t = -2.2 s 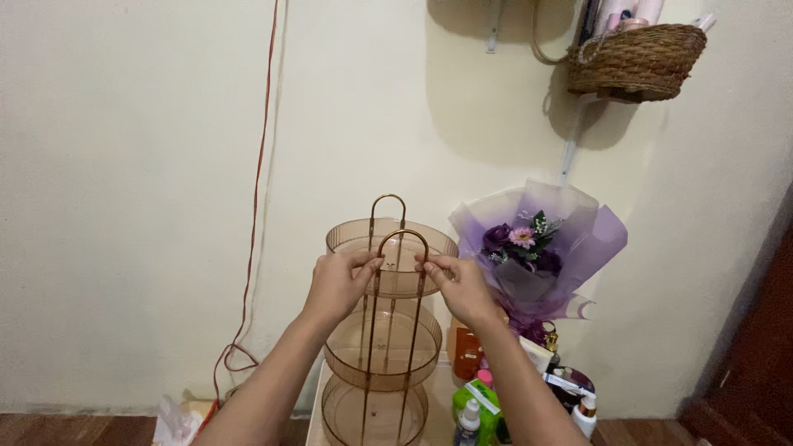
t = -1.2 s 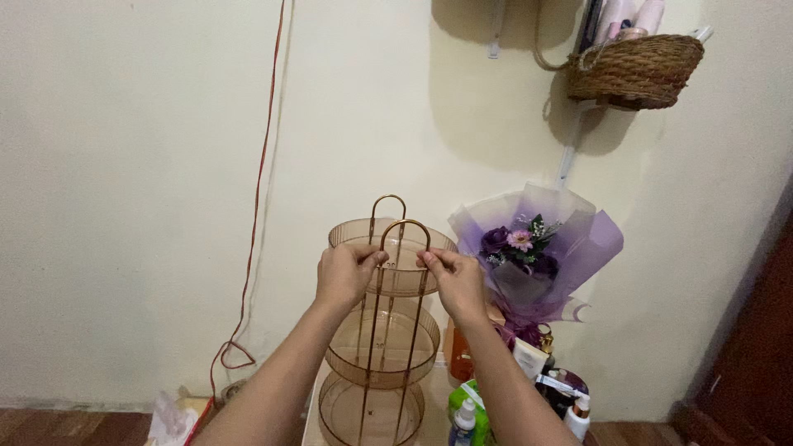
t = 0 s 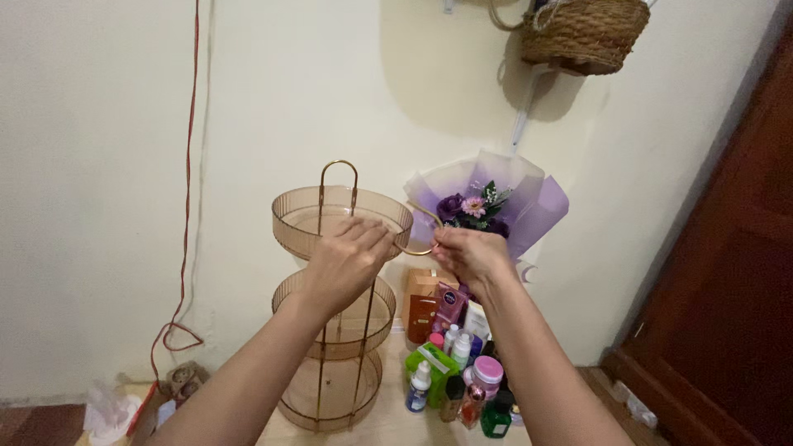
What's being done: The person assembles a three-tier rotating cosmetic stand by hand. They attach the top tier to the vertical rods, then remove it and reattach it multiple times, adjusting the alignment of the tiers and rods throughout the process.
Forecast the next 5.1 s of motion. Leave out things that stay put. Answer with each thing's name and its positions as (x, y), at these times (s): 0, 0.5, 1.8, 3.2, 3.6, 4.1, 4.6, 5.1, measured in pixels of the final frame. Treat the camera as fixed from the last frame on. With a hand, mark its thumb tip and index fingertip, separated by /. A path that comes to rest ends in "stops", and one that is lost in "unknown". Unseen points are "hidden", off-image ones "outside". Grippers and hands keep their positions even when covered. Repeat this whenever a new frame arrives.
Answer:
gold U-shaped handle: (421, 232) (442, 241) (471, 283) (405, 437) (403, 427) (403, 427) (396, 417) (408, 417)
left hand: (384, 248)/(389, 232) (371, 290)/(379, 240) (356, 374)/(348, 330) (341, 367)/(354, 327) (343, 368)/(355, 325) (345, 371)/(356, 327) (346, 369)/(356, 322) (345, 376)/(355, 320)
right hand: (440, 233)/(436, 234) (463, 249)/(461, 248) (486, 292)/(484, 291) (422, 437)/(431, 437) (428, 405)/(441, 395) (422, 390)/(426, 370) (398, 441)/(406, 444) (414, 430)/(416, 393)

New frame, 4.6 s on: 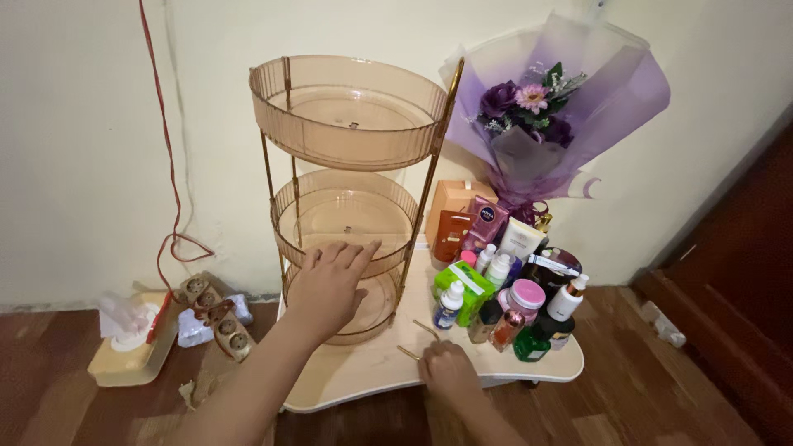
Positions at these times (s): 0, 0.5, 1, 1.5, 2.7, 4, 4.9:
gold U-shaped handle: (421, 342) (443, 362) stops
gold U-shaped handle: (456, 81) (456, 81) (456, 81) (456, 81) (456, 81) (367, 88) (368, 86)
left hand: (364, 294)/(376, 241) (363, 302)/(373, 239) (342, 314)/(351, 254) (270, 249)/(223, 180) (290, 127)/(250, 59) (342, 116)/(334, 114) (341, 112)/(341, 118)
right hand: (421, 359)/(429, 362) (441, 355)/(444, 317) (439, 252)/(459, 194) (432, 231)/(456, 171) (441, 147)/(465, 100) (401, 123)/(396, 123) (401, 115)/(395, 116)

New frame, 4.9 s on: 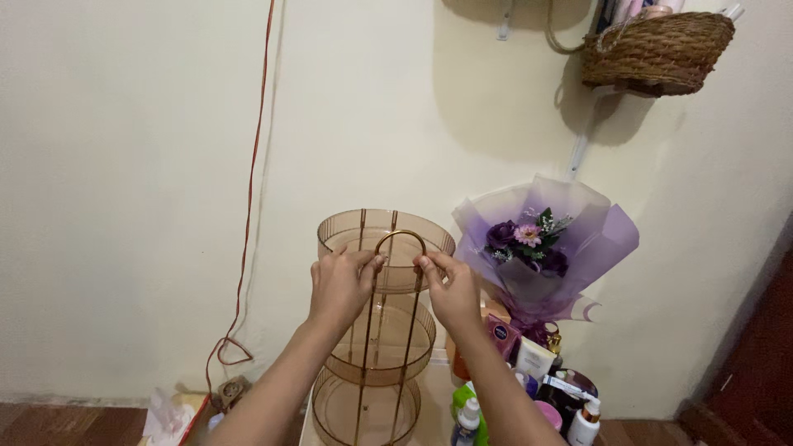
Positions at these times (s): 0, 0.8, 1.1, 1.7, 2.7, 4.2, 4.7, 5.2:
gold U-shaped handle: (400, 242) (398, 234) (398, 241) (400, 235) (409, 229) outside outside outside
left hand: (381, 255)/(380, 258) (373, 252)/(379, 254) (374, 261)/(373, 252) (377, 259)/(376, 254) (387, 251)/(381, 248) (343, 409)/(340, 350) (340, 431)/(341, 376) (343, 430)/(341, 375)
right hand: (421, 257)/(417, 256) (423, 258)/(416, 258) (418, 267)/(412, 255) (421, 258)/(419, 248) (431, 236)/(431, 234) outside outside outside

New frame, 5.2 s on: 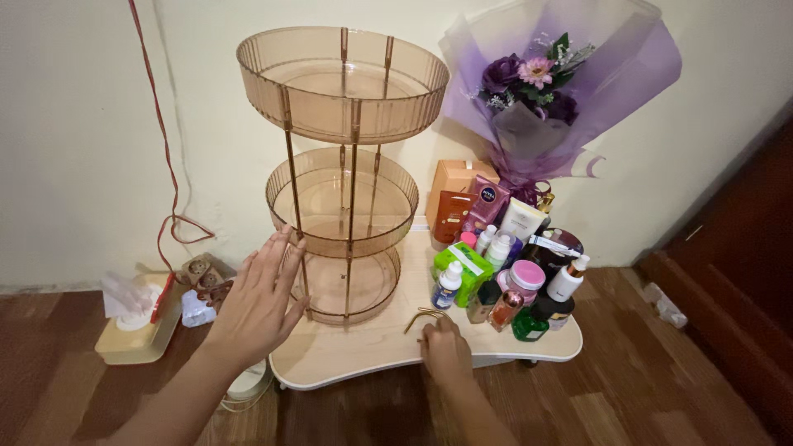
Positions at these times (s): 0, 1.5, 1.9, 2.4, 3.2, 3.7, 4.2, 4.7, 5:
three-tier amber rotating cosmetic stand: (343, 192) (343, 192) (343, 192) (343, 192) (343, 192) (343, 192) (328, 187) (337, 189) (331, 188)
small white spray bottle with blue label: (446, 286) (438, 224) (438, 210) (515, 248) stops
left hand: (309, 297)/(300, 240) (330, 268)/(322, 219) (332, 272)/(319, 217) (335, 271)/(320, 216) (336, 249)/(286, 168) (330, 145)/(254, 51) (375, 192)/(360, 91) (286, 122)/(236, 20) (295, 120)/(272, 35)
right hand: (425, 340)/(429, 337) (450, 232)/(443, 227) (444, 240)/(447, 222) (436, 299)/(436, 282) (405, 263)/(452, 197) (372, 189)/(418, 98) (378, 116)/(434, 20) (357, 132)/(392, 55) (384, 134)/(411, 69)

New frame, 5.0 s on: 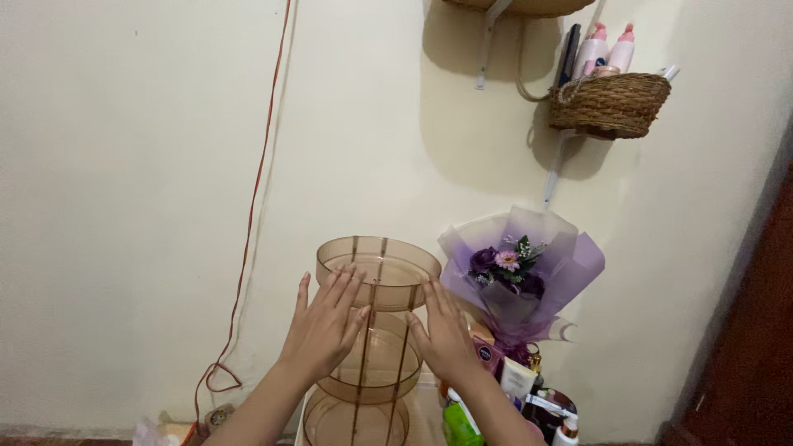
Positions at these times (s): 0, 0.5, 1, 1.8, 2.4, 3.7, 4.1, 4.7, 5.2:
left hand: (364, 309)/(358, 268) (371, 303)/(356, 290) (368, 304)/(348, 291) (364, 303)/(348, 288) (360, 297)/(357, 284) (367, 295)/(357, 285) (375, 301)/(369, 290) stops
right hand: (411, 316)/(427, 278) (414, 326)/(412, 318) (403, 328)/(402, 327) (397, 331)/(388, 335) (396, 323)/(384, 327) (421, 338)/(424, 334) (380, 329)/(383, 329) (381, 322)/(371, 330) (384, 316)/(380, 329)

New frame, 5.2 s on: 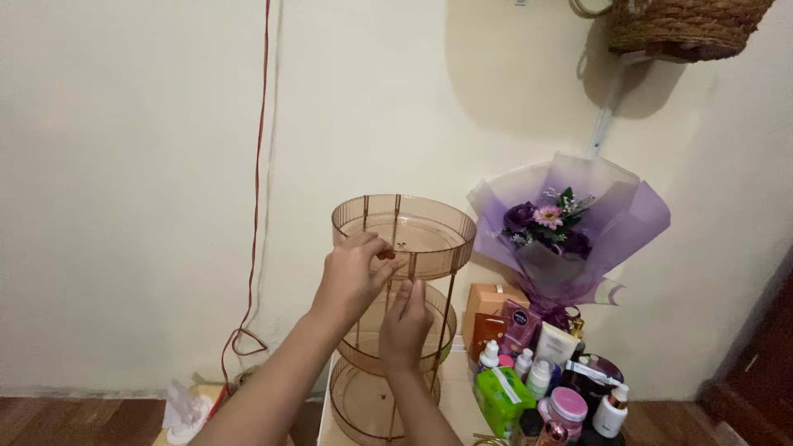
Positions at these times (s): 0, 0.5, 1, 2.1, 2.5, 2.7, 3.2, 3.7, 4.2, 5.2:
left hand: (397, 261)/(388, 252) (392, 263)/(375, 258) (344, 241)/(342, 213) (407, 269)/(395, 267) (399, 266)/(388, 260) (400, 266)/(387, 261) (402, 266)/(387, 263) (402, 270)/(384, 262) (407, 263)/(394, 255) (381, 277)/(377, 259)
right hand: (405, 282)/(401, 295) (410, 297)/(403, 296) (496, 290)/(488, 287) (421, 299)/(413, 291) (413, 299)/(409, 297) (410, 302)/(408, 296) (407, 300)/(413, 295) (407, 305)/(407, 299) (412, 299)/(420, 300) (431, 303)/(442, 298)

